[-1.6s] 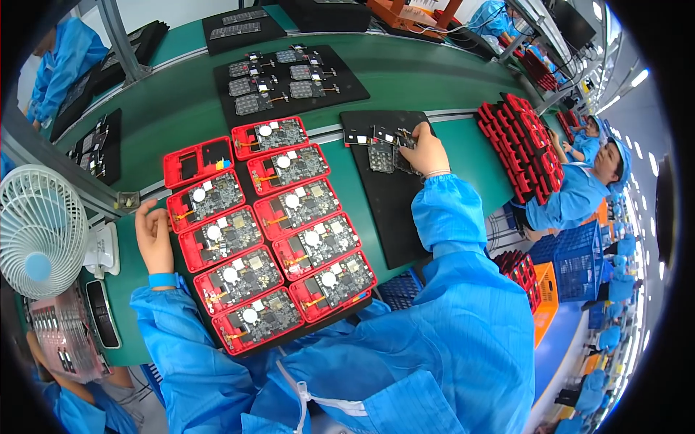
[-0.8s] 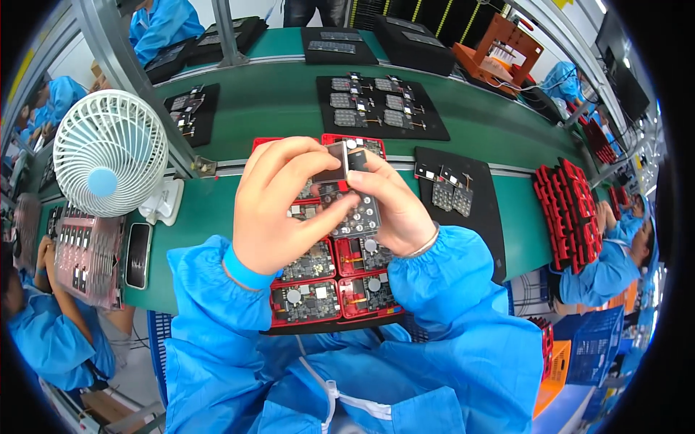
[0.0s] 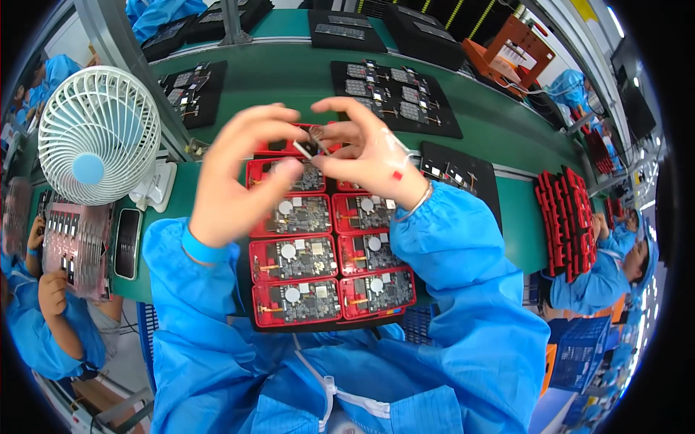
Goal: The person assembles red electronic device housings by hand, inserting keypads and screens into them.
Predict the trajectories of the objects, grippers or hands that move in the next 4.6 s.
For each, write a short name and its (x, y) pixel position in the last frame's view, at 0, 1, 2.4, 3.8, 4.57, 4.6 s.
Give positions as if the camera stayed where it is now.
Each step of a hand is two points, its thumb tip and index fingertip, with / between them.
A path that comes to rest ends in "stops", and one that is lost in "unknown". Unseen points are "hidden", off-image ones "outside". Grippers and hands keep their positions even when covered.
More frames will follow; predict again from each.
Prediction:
circuit board with screen: (318, 145) (302, 142) (300, 146) hidden hidden hidden
red device housing: (277, 143) (279, 142) (290, 144) (300, 120) (289, 131) (289, 130)
clear film with red tab: (395, 157) (336, 151) (348, 162) (262, 135) (261, 124) (262, 123)
left hand: (293, 168)/(297, 138) (262, 155)/(255, 122) (267, 152)/(267, 149) (242, 140)/(238, 129) stops
right hand: (320, 165)/(318, 115) (292, 150)/(278, 132) (295, 163)/(298, 148) (333, 103)/(285, 118) (321, 119)/(277, 125) (320, 120)/(277, 125)

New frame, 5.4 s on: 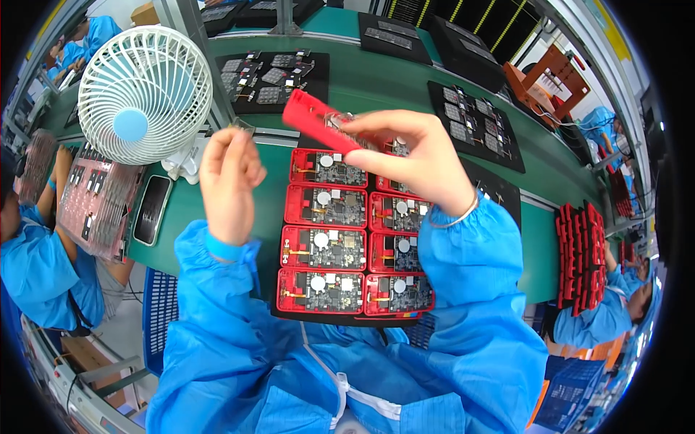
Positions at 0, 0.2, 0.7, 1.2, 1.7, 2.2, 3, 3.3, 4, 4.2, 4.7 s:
circuit board with screen: (350, 128) (352, 123) (343, 138) (342, 129) (358, 121) (468, 82) (443, 97) (437, 101) (454, 110) stops
red device housing: (331, 127) (343, 124) (335, 137) (332, 129) (350, 120) (465, 79) (442, 94) (437, 100) (453, 108) stops
tray of red housings with circuit boards: (364, 226) (364, 226) (364, 216) (363, 216) (363, 212) (418, 114) (399, 114) (393, 115) (421, 124) stops
left hand: (239, 134)/(244, 137) (230, 220)/(234, 237) (290, 335)/(311, 319) (322, 338)/(341, 319) (331, 341)/(328, 296) (362, 71)/(371, 89) (351, 82)/(359, 93) (348, 81)/(354, 90) (346, 64)/(344, 68) (358, 90)/(344, 61) (108, 343)/(86, 224)
right hand: (353, 160)/(351, 136) (354, 142)/(349, 123) (382, 127)/(388, 133) (377, 118)/(376, 120) (397, 110)/(394, 116) (492, 95)/(479, 106) (454, 110)/(450, 119) (444, 115)/(444, 133) (481, 162)/(487, 153) (491, 231)/(506, 227) (472, 223)/(492, 210)

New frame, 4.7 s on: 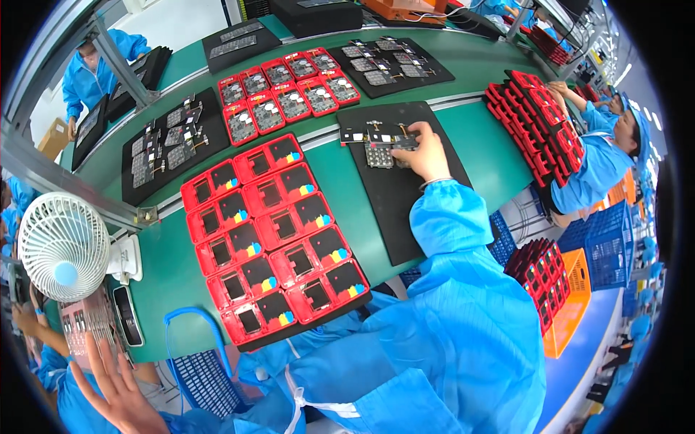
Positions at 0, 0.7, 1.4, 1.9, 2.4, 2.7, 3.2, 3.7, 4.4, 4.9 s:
circuit board with screen: (403, 146) (407, 146) (304, 296) (283, 296) (317, 311) (307, 314) (311, 315) (312, 307) hidden hidden
red device housing: (328, 292) (328, 292) hidden hidden (310, 303) (307, 305) (309, 305) (312, 302) (304, 294) (296, 286)
clear film with red tab: hidden hidden (279, 258) (365, 282) (381, 301) (377, 308) (378, 305) (395, 300) (365, 310) (295, 329)
left hand: (124, 428)/(71, 356) (204, 358)/(205, 319) (298, 288)/(289, 280) (362, 320)/(371, 303) (293, 336)/(286, 321) (292, 333)/(286, 321) (292, 335)/(289, 322) (298, 334)/(305, 319) (328, 348)/(316, 314) (278, 336)/(266, 327)
right hand: (398, 154)/(411, 130) (408, 153)/(414, 122) (306, 265)/(296, 224) (301, 286)/(278, 260) (338, 307)/(311, 297) (337, 310)/(306, 303) (334, 308)/(301, 298) (339, 312)/(328, 300) (316, 323)/(306, 313) (306, 298)/(297, 282)

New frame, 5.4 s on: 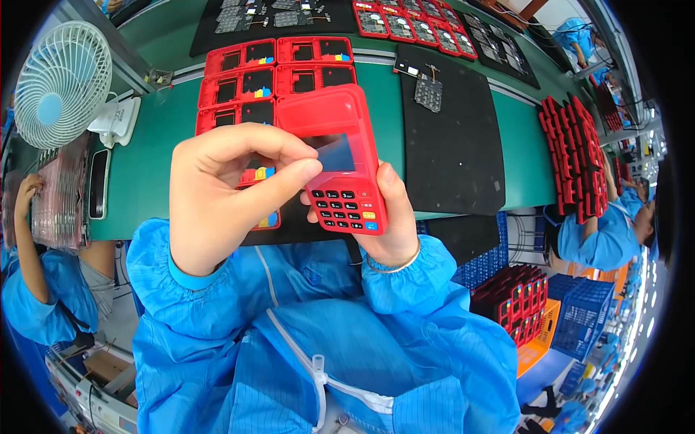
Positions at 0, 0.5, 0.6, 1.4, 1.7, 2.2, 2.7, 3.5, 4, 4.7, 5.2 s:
circuit board with screen: (428, 92) (428, 92) (428, 92) (428, 92) (449, 94) (436, 90) (292, 193) (277, 203) (259, 209) (214, 220) (215, 218)
red device housing: (335, 161) (328, 160) (330, 162) (341, 213) (339, 216) (338, 214) (364, 206) stops
red device housing: (264, 217) (264, 217) (264, 217) (264, 217) (264, 217) (264, 217) (264, 217) (264, 217) (239, 217) (218, 217) (224, 217)
clear film with red tab: hidden hidden hidden hidden hidden hidden (292, 162) (219, 135) (343, 234) (283, 265) (306, 240)
left hand: (306, 173)/(305, 152) (303, 164)/(288, 133) (302, 164)/(271, 123) (325, 257)/(332, 233) (322, 255)/(328, 234) (317, 248)/(325, 228) (279, 198)/(268, 187) (234, 187)/(221, 174) (242, 248)/(232, 221) (219, 243)/(189, 205) (214, 246)/(197, 211)
right hand: (383, 157)/(318, 157) (365, 164)/(317, 163) (363, 168)/(320, 164) (427, 87)/(448, 92) (446, 95)/(457, 84) (431, 98)/(443, 89) (313, 154)/(311, 146) (287, 195)/(293, 156) (268, 226)/(253, 196) (242, 237)/(215, 212) (255, 238)/(223, 194)

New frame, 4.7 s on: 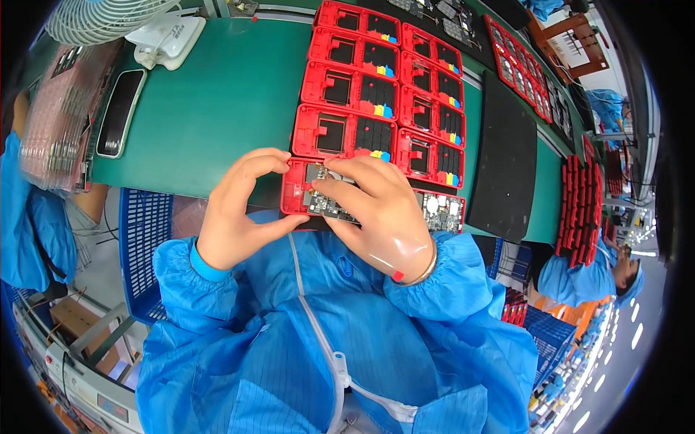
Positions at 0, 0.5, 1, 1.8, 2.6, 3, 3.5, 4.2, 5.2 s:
circuit board with screen: (331, 195) (350, 196) (339, 189) (374, 167) hidden hidden hidden hidden (350, 204)
red device housing: (320, 190) (336, 193) (331, 189) (336, 191) (395, 165) (394, 171) (393, 172) (392, 172) (343, 205)
clear film with red tab: (391, 257) (432, 238) (433, 251) (420, 245) (395, 214) (402, 175) (398, 171) (394, 165) hidden
left hand: (300, 218)/(286, 167) (293, 220)/(295, 177) (285, 215)/(302, 197) (387, 241)/(403, 229) (368, 222)/(364, 212) (376, 188)/(370, 174) (373, 178)/(366, 164) (377, 165)/(363, 111) (303, 203)/(309, 175)
right hand: (336, 218)/(321, 185) (355, 222)/(343, 168) (351, 230)/(353, 202) (349, 212)/(355, 173) (437, 186)/(400, 164) (435, 191)/(397, 170) (433, 193)/(398, 173) (427, 194)/(398, 171) (357, 238)/(354, 210)

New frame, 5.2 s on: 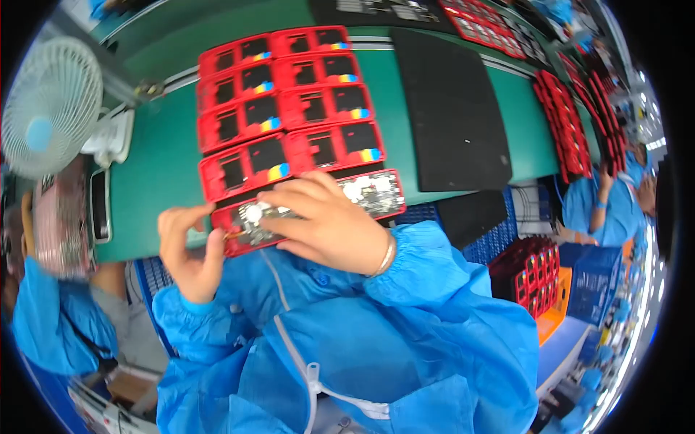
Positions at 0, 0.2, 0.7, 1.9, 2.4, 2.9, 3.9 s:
black foam mat: (454, 111) (454, 111) (461, 120) outside (556, 230) (535, 228) (491, 219)
left hand: (228, 234)/(218, 211) (230, 252)/(229, 237) (231, 255)/(237, 248) (229, 245)/(235, 244) (150, 156)/(171, 149) (156, 153)/(174, 150) (160, 151)/(174, 151)
right hand: (289, 248)/(268, 226) (396, 165)/(398, 137) (525, 172)/(517, 161) (538, 19)/(545, 7) (561, 294)/(562, 293) (544, 288)/(542, 282) (510, 258)/(510, 256)

